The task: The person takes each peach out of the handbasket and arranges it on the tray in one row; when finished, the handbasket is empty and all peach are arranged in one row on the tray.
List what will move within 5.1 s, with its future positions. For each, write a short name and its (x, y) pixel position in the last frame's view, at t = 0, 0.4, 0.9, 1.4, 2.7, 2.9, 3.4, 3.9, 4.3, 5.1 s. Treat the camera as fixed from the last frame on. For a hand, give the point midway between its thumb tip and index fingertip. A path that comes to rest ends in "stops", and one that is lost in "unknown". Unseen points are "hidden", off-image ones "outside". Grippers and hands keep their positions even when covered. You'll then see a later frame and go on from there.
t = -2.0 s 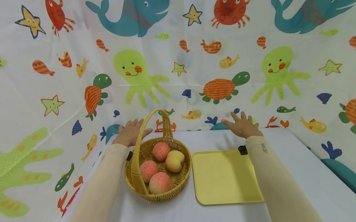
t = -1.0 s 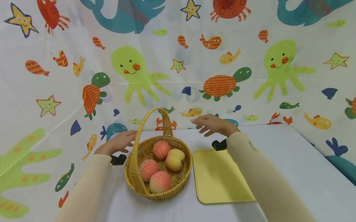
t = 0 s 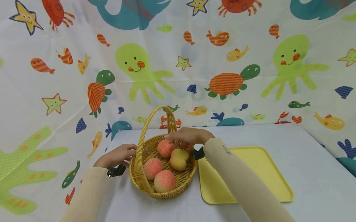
yellow peach with red blush: (180, 159) (180, 159) (177, 163) (177, 161) (195, 146) (197, 145) (203, 148) (207, 154) (208, 158) (208, 161)
right hand: (165, 142) (165, 150) (166, 164) (167, 162) (188, 141) (191, 141) (198, 142) (203, 149) (203, 155) (203, 158)

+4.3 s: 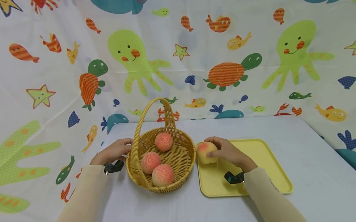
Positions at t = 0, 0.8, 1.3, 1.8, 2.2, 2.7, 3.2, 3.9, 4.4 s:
yellow peach with red blush: (207, 153) (207, 156) stops
right hand: (202, 149) (202, 153) (203, 154) stops

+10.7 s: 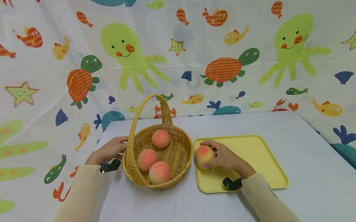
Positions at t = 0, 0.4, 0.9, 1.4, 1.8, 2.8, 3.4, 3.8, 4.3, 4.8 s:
pink speckled peach: (161, 139) (161, 139) (161, 139) (161, 139) (161, 139) (159, 140) (159, 142) (160, 140) (170, 139) (181, 139)
right hand: (199, 156) (199, 155) (199, 151) (185, 132) (163, 125) (150, 132) (152, 138) (153, 137) (162, 135) (173, 135)

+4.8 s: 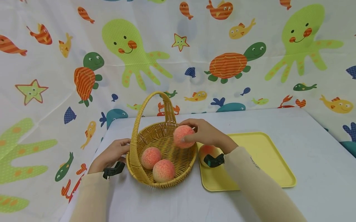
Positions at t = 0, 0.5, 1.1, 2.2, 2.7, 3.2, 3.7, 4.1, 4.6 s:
pink speckled peach: (184, 137) (197, 137) (214, 138) (227, 145) (228, 148) stops
right hand: (177, 133) (190, 133) (209, 132) (222, 140) (221, 144) (220, 144) (222, 145) stops

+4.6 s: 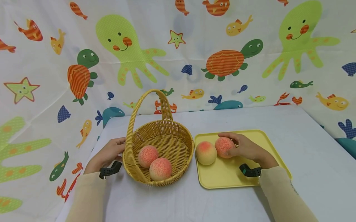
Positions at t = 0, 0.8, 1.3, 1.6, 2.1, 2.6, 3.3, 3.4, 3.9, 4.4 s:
right hand: (219, 145) (218, 145) (218, 145) (218, 146) (218, 146) (218, 144) (214, 130) (209, 128) (161, 145) (152, 163)

